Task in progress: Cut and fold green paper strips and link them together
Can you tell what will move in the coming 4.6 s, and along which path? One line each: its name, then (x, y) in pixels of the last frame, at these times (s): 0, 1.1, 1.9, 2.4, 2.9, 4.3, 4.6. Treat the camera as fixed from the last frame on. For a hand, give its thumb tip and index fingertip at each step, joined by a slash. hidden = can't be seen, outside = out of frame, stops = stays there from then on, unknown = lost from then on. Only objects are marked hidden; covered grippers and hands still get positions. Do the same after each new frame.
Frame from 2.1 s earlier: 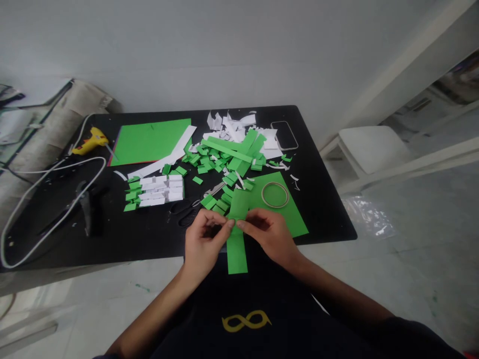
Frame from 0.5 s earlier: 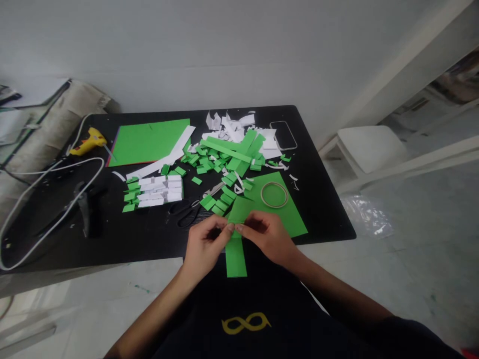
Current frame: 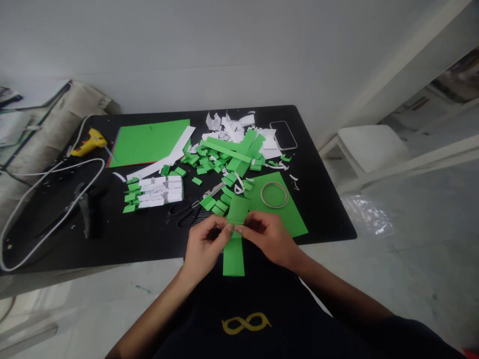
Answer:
folded green paper strip: (235, 234) (236, 237) (237, 238) (223, 234) (235, 234) (236, 245) (237, 242)
left hand: (232, 225)/(229, 233) (232, 227)/(230, 223) (234, 227)/(233, 225) (225, 219)/(219, 222) (238, 226)/(230, 221) (234, 242)/(228, 246) (234, 236)/(228, 243)
right hand: (231, 229)/(244, 232) (238, 226)/(237, 223) (238, 232)/(241, 222) (240, 228)/(242, 226) (233, 233)/(244, 239) (236, 244)/(246, 247) (237, 234)/(240, 229)

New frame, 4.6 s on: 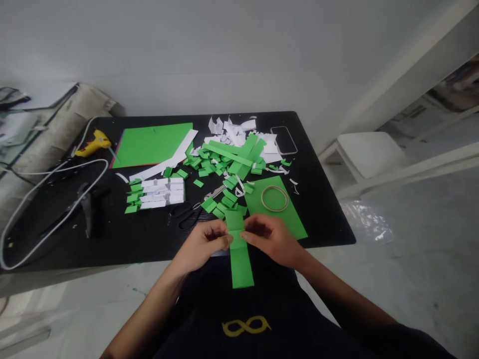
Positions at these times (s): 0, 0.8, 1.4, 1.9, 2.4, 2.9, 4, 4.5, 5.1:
folded green paper strip: (237, 244) (241, 228) (240, 220) (240, 225) (240, 223) (240, 225) (237, 221) (228, 218) (235, 222)
left hand: (235, 239)/(228, 245) (238, 242)/(240, 234) (235, 235)/(233, 227) (231, 239)/(235, 237) (231, 233)/(235, 232) (233, 237)/(235, 235) (233, 237)/(229, 235) (224, 220)/(220, 229) (231, 226)/(228, 220)
right hand: (238, 237)/(241, 232) (243, 224)/(247, 225) (244, 225)/(242, 224) (245, 225)/(243, 222) (244, 225)/(243, 218) (245, 224)/(243, 219) (248, 225)/(239, 223) (238, 229)/(238, 230) (239, 230)/(242, 221)

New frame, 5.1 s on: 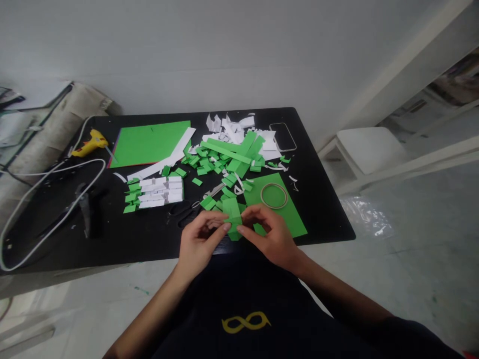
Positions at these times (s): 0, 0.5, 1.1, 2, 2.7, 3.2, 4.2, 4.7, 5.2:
left hand: (230, 224)/(227, 218) (225, 223)/(226, 220) (229, 226)/(228, 216) (222, 218)/(224, 215) (217, 212)/(216, 209) (223, 216)/(224, 213) (225, 221)/(231, 222) (228, 221)/(221, 210) (230, 219)/(226, 219)
right hand: (238, 227)/(241, 219) (241, 225)/(237, 215) (239, 226)/(240, 211) (239, 229)/(239, 233) (234, 234)/(238, 211) (239, 220)/(235, 205) (241, 219)/(236, 220) (237, 220)/(240, 208) (234, 220)/(239, 214)

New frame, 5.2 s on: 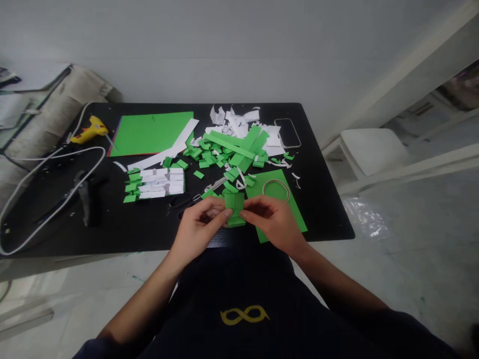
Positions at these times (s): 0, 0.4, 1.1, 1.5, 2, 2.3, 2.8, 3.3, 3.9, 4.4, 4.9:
left hand: (232, 212)/(228, 213) (234, 211)/(227, 216) (234, 214)/(231, 212) (232, 217)/(230, 214) (231, 217)/(230, 217) (228, 221)/(231, 219) (232, 220)/(228, 209) (232, 220)/(227, 211) (236, 222)/(233, 218) (232, 220)/(226, 229) (229, 219)/(221, 229)
right hand: (236, 214)/(241, 208) (235, 215)/(240, 208) (236, 216)/(240, 208) (240, 216)/(239, 209) (239, 217)/(237, 211) (234, 222)/(236, 212) (233, 221)/(237, 215) (233, 217)/(237, 215) (236, 219)/(240, 220) stops

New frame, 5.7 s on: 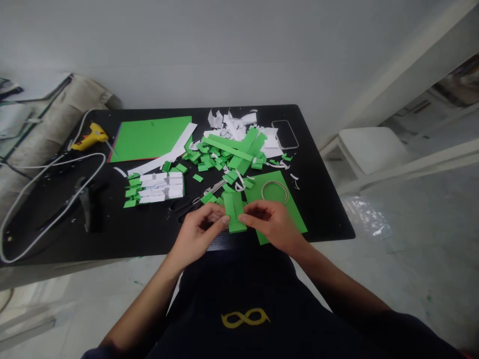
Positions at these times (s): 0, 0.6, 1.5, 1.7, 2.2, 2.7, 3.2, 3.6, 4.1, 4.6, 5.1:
folded green paper strip: (234, 212) (226, 211) (220, 203) (218, 205) (231, 217) (241, 214) (238, 214) (236, 210) (233, 217) stops
left hand: (229, 217)/(227, 218) (215, 202)/(213, 207) (213, 204)/(210, 202) (213, 207)/(211, 201) (224, 225)/(218, 222) (222, 217)/(223, 218) (236, 221)/(234, 212) (233, 215)/(229, 217) (232, 214)/(223, 211) (235, 222)/(229, 213) (230, 218)/(226, 219)
right hand: (235, 219)/(241, 216) (233, 233)/(232, 202) (238, 219)/(239, 206) (245, 211)/(246, 200) (240, 217)/(241, 208) (248, 213)/(242, 208) (248, 216)/(238, 207) (246, 220)/(239, 208) (238, 223)/(237, 210) (239, 226)/(239, 203) (237, 223)/(238, 221)

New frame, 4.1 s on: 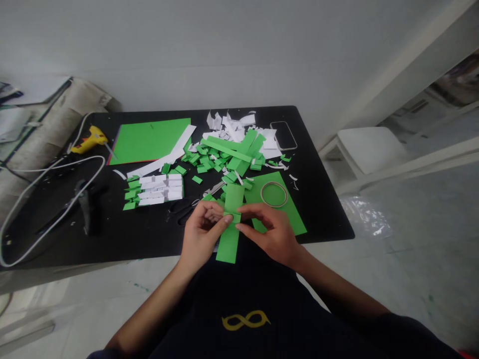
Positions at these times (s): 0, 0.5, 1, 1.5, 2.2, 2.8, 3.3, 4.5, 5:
folded green paper strip: (232, 218) (234, 217) (233, 221) (232, 227) (233, 230) (236, 224) stops
left hand: (231, 216)/(222, 213) (234, 223)/(228, 215) (230, 220)/(225, 221) (226, 212)/(218, 215) (229, 214)/(224, 216) (231, 231)/(231, 220) (229, 220)/(220, 214) (231, 225)/(230, 219) (229, 223)/(233, 221)
right hand: (238, 225)/(236, 212) (238, 227)/(238, 205) (236, 225)/(237, 223) (233, 227)/(235, 222) (238, 224)/(231, 220) (236, 227)/(237, 220) (237, 228)/(236, 212) (237, 224)/(238, 219) (238, 223)/(235, 219)

